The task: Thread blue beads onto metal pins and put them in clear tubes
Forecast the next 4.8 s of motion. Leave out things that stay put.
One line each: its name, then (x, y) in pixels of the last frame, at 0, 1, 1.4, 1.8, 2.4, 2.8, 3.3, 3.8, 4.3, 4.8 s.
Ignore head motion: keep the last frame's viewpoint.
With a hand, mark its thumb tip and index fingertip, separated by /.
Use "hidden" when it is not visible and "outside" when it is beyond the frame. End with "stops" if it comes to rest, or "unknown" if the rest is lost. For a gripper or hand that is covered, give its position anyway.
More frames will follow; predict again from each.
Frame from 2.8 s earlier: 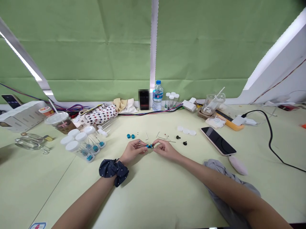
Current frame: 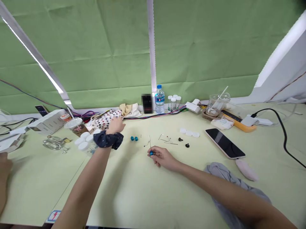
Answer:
blue bead with metal pin and black end: (152, 153) (154, 146) (149, 152) (146, 153) (141, 153) (140, 150) (139, 151) hidden hidden hidden
clear plastic tube: hidden hidden (149, 152) (147, 150) (143, 148) (142, 146) (145, 146) (145, 148) (147, 147) (148, 147)
white tube cap: (183, 130) (183, 130) (183, 130) (183, 130) (183, 130) (183, 130) (178, 130) (172, 129) (166, 128) (153, 141)
left hand: (126, 125)/(122, 121) (151, 154)/(149, 148) (152, 155)/(149, 148) (156, 159)/(154, 153) (145, 150)/(144, 142) (145, 149)/(145, 139) (146, 149)/(147, 143) (148, 151)/(150, 144) (147, 150)/(150, 144) (148, 153)/(151, 145)
right hand: (151, 157)/(149, 154) (161, 136)/(162, 146) (154, 143)/(155, 149) (152, 154)/(159, 148) (174, 132)/(173, 133) (162, 135)/(162, 134) (162, 132)/(162, 133) (163, 131)/(161, 130) (164, 130)/(165, 127) (155, 144)/(152, 138)

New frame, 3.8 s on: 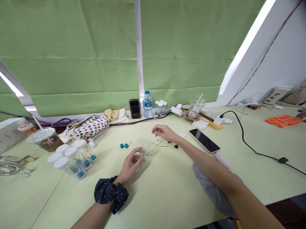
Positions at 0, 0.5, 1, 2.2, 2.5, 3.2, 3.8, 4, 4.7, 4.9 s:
blue bead with metal pin and black end: hidden hidden hidden (117, 149) (96, 148) (99, 148) stops
clear plastic tube: (140, 154) (142, 153) (144, 152) (119, 143) (94, 143) stops
white tube cap: (163, 132) (158, 132) (149, 145) (123, 130) (93, 135) (90, 136) stops
blue bead: (122, 146) (122, 146) (122, 146) (122, 146) (122, 146) (122, 146) (122, 148) (123, 150) (137, 155) (138, 155)
left hand: (144, 157)/(144, 150) (142, 156)/(144, 149) (144, 158)/(145, 150) (123, 151)/(115, 147) (119, 154)/(116, 152) (120, 152)/(117, 146) (123, 150)/(124, 146) (125, 151)/(122, 148) (140, 158)/(139, 155) (141, 157)/(139, 155)
right hand: (156, 134)/(153, 133) (157, 134)/(157, 130) (151, 149)/(147, 143) (122, 136)/(116, 130) (94, 139)/(89, 136) (110, 137)/(108, 136) (138, 142)/(136, 141) (143, 149)/(141, 147) (157, 136)/(157, 136) (158, 141)/(159, 139)

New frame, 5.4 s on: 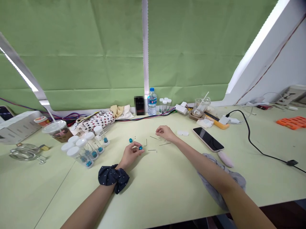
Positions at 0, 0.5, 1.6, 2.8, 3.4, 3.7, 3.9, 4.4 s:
blue bead: (141, 148) (144, 150) (145, 153) (124, 142) stops
thin metal pin: (155, 137) (150, 144) hidden (117, 136) stops
left hand: (144, 150)/(141, 148) (146, 153)/(145, 149) (149, 156)/(146, 154) (122, 139)/(124, 139) stops
right hand: (156, 134)/(157, 134) (150, 137)/(149, 140) (151, 147)/(147, 147) (145, 143)/(146, 141) (136, 138)/(135, 137) stops

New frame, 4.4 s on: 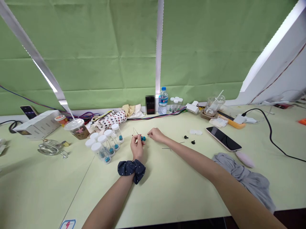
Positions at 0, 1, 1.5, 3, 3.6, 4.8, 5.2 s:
blue bead: (142, 139) (142, 138) (142, 138) (142, 138) (154, 139) (158, 141) (158, 142)
thin metal pin: (136, 132) (136, 132) (136, 132) (136, 132) (150, 132) (155, 134) (155, 134)
left hand: (141, 136)/(142, 137) (140, 135)/(142, 136) (141, 136)/(142, 136) (141, 135)/(142, 135) (154, 140)/(154, 136) (159, 143)/(158, 140) (160, 143)/(159, 141)

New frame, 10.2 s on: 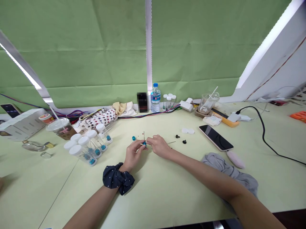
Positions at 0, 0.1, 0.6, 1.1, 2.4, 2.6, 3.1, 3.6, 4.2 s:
blue bead: (144, 144) (144, 144) (137, 138) (139, 140) (146, 145) stops
thin metal pin: (144, 136) (144, 136) (131, 133) (133, 135) (138, 145) (139, 145) (137, 145) (139, 141) (139, 144)
small black knob: (185, 142) (185, 142) (185, 142) (185, 142) (150, 145) (151, 144) stops
left hand: (145, 147)/(146, 142) (145, 146)/(146, 142) (136, 140)/(137, 136) (138, 140)/(139, 137) (143, 147)/(144, 142) stops
right hand: (148, 142)/(148, 146) (148, 142)/(148, 146) (154, 140)/(154, 143) (166, 125)/(163, 126) (148, 147)/(149, 146) (148, 149)/(149, 146) (151, 144)/(151, 140) (150, 141)/(152, 146) (150, 143)/(151, 146)

